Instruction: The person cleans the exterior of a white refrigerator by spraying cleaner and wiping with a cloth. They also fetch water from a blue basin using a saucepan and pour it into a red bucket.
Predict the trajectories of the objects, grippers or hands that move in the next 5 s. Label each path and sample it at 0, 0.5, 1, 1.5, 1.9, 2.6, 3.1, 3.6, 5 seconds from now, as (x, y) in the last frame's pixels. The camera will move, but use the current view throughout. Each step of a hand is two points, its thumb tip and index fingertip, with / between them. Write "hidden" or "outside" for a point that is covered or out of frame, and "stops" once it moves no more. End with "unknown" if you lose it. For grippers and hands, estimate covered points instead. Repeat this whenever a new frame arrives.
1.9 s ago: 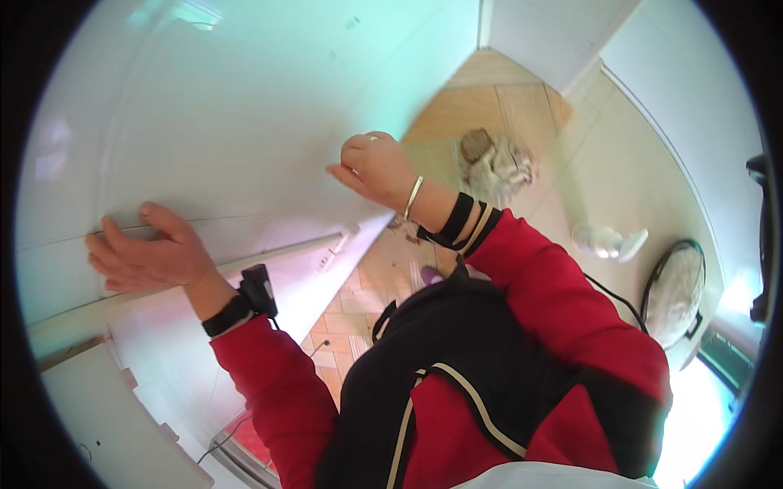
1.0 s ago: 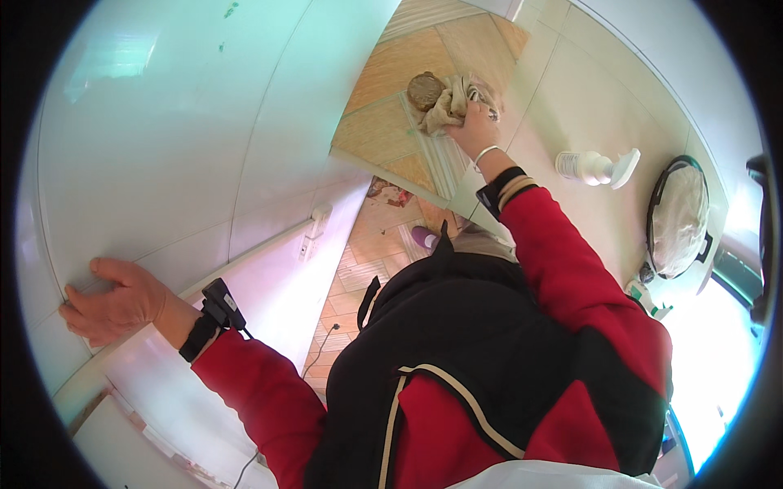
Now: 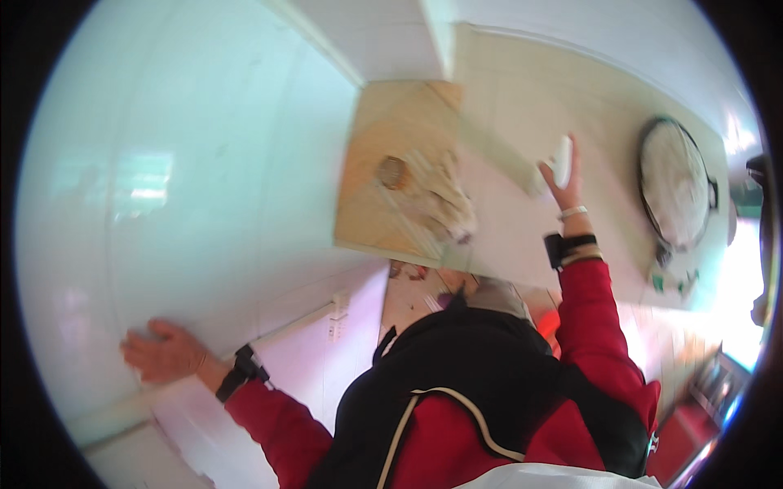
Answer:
white spray bottle with blue label: (548, 172) (451, 194) (308, 140) (291, 131) (290, 134) (288, 176) (278, 211) (275, 217) (327, 82)
right hand: (542, 164)/(569, 137) (452, 164)/(441, 140) (285, 72)/(284, 70) (278, 48)/(276, 60) (284, 47)/(280, 62) (262, 92)/(261, 107) (248, 151)/(250, 159) (241, 152)/(240, 158) (294, 25)/(298, 28)

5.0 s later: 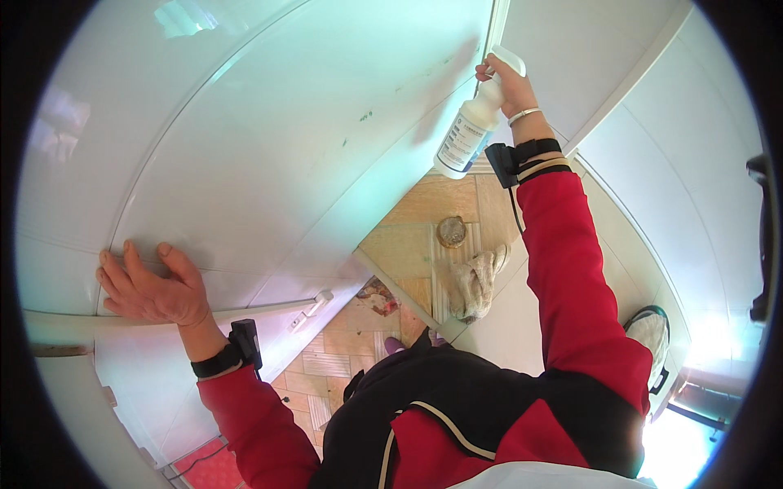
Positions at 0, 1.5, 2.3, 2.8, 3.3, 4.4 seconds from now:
beige cleaning cloth: (477, 282) (477, 282) (477, 282) (474, 285) (521, 266) (470, 113)
white spray bottle with blue label: (472, 126) (571, 282) (580, 298) stops
left hand: (155, 240)/(126, 238) (145, 232)/(120, 230) (145, 227)/(123, 227) (140, 231)/(119, 228) (149, 239)/(123, 238) (145, 256)/(115, 256)
right hand: (489, 57)/(485, 60) (588, 259)/(598, 259) (572, 299)/(586, 304) (489, 256)/(500, 257) (539, 232)/(539, 231) (464, 67)/(469, 58)

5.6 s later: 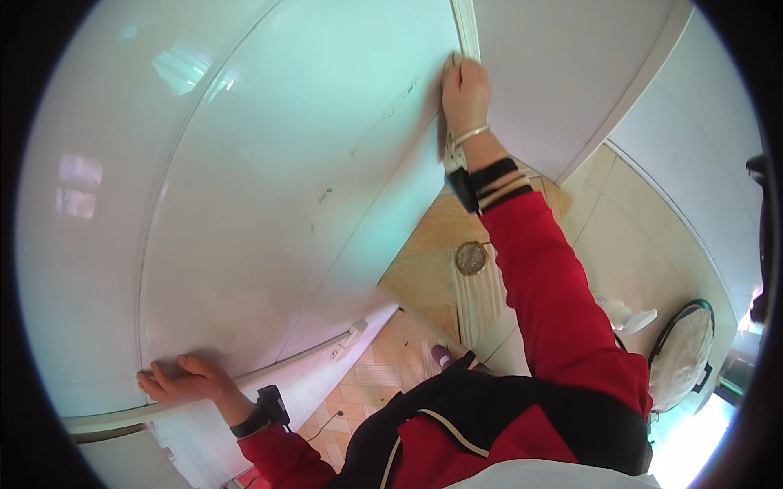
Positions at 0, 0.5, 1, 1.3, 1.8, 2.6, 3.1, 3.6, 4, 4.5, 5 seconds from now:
beige cleaning cloth: (451, 149) (449, 148) (466, 140) (411, 164) (434, 161) (365, 234) (399, 221) (345, 274) (348, 265) (340, 289) (331, 270)
left hand: (174, 358)/(152, 365) (173, 359)/(152, 364) (174, 358)/(151, 364) (173, 358)/(151, 363) (174, 356)/(151, 362) (175, 353)/(152, 359) (177, 347)/(153, 354) (179, 344)/(154, 349) stops
right hand: (451, 70)/(453, 71) (441, 77)/(445, 71) (400, 103)/(401, 95) (415, 95)/(416, 89) (361, 159)/(358, 149) (351, 182)/(348, 170) (324, 218)/(322, 212) (324, 228)/(323, 221) (325, 223)/(325, 218) (302, 253)/(299, 250) (309, 214)/(302, 210)

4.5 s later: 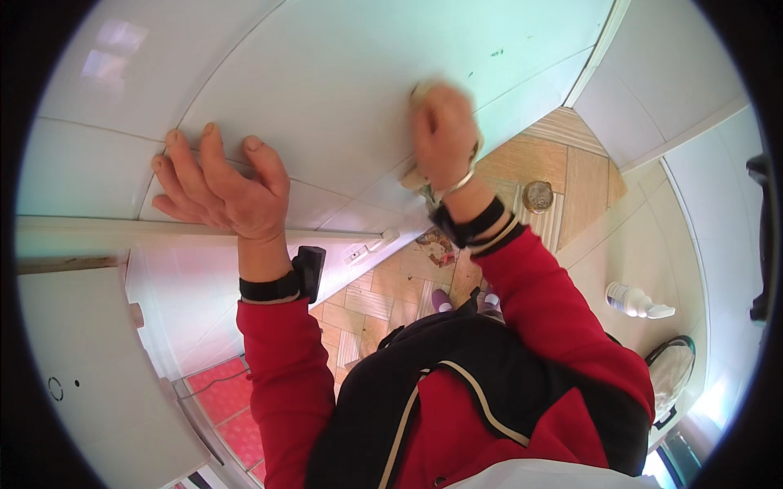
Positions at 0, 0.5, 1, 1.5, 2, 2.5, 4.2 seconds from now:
beige cleaning cloth: (420, 171) (419, 147) (488, 108) (517, 130) (584, 115) (586, 176) (586, 176)
left hand: (246, 137)/(213, 125) (245, 141)/(209, 131) (240, 146)/(204, 138) (233, 155)/(198, 145) (227, 142)/(196, 135) (276, 134)/(249, 123) (551, 356)/(560, 360)
right hand: (424, 105)/(427, 97) (455, 69)/(455, 61) (531, 51)/(534, 49) (591, 27)/(590, 28) (638, 97)/(630, 88) (546, 328)/(546, 323) (443, 423)/(442, 418)

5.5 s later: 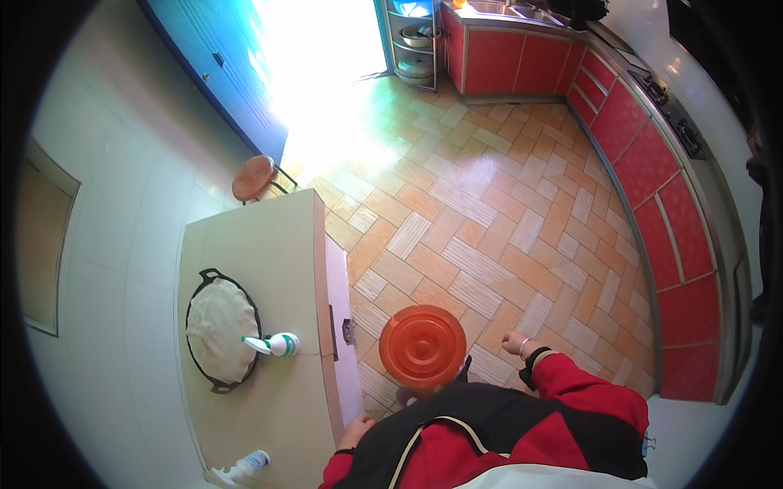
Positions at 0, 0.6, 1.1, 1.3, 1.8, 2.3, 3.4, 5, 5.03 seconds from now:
large blue plastic basin: (414, 7) (414, 7) (414, 7) (414, 7) (414, 7) (414, 7) (414, 7) outside outside
left hand: (369, 421)/(367, 419) (380, 407)/(380, 408) (417, 349)/(412, 363) (447, 306)/(438, 315) (427, 333)/(419, 338) (410, 180)/(409, 184) (382, 56)/(379, 59) (373, 9)/(372, 13) (370, 13)/(369, 16)
right hand: (503, 345)/(502, 344) (551, 385)/(551, 385) (576, 332)/(573, 334) (589, 335)/(588, 338) (575, 287)/(573, 290) (561, 225)/(561, 229) (471, 68)/(471, 72) outside outside

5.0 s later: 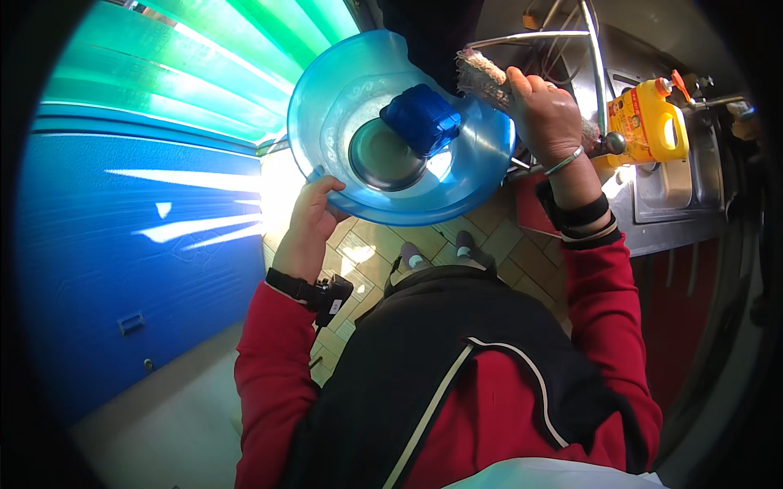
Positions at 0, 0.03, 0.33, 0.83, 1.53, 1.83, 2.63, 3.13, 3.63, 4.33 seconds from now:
large blue plastic basin: (399, 128) (393, 132) (360, 176) (380, 287) (377, 468) (366, 467) (358, 449) (350, 396) (407, 339) (449, 262)
metal bowl and dark blue plastic box: (405, 136) (405, 136) (405, 136) (394, 250) (376, 373) (376, 376) (386, 347) (349, 399) (509, 306) (626, 187)
left hand: (338, 182)/(342, 167) (335, 189)/(333, 169) (327, 249)/(317, 223) (368, 346)/(348, 320) (398, 455)/(371, 444) (389, 461)/(362, 448) (372, 432)/(345, 419) (363, 427)/(345, 410) (375, 380)/(357, 354) (406, 326)/(393, 302)
right hand: (521, 96)/(513, 74) (521, 98)/(512, 75) (444, 174)/(425, 135) (392, 242)/(368, 224) (352, 385)/(348, 370) (352, 388)/(344, 371) (359, 357)/(358, 346) (326, 407)/(324, 385) (563, 296)/(550, 291) (678, 187)/(662, 180)

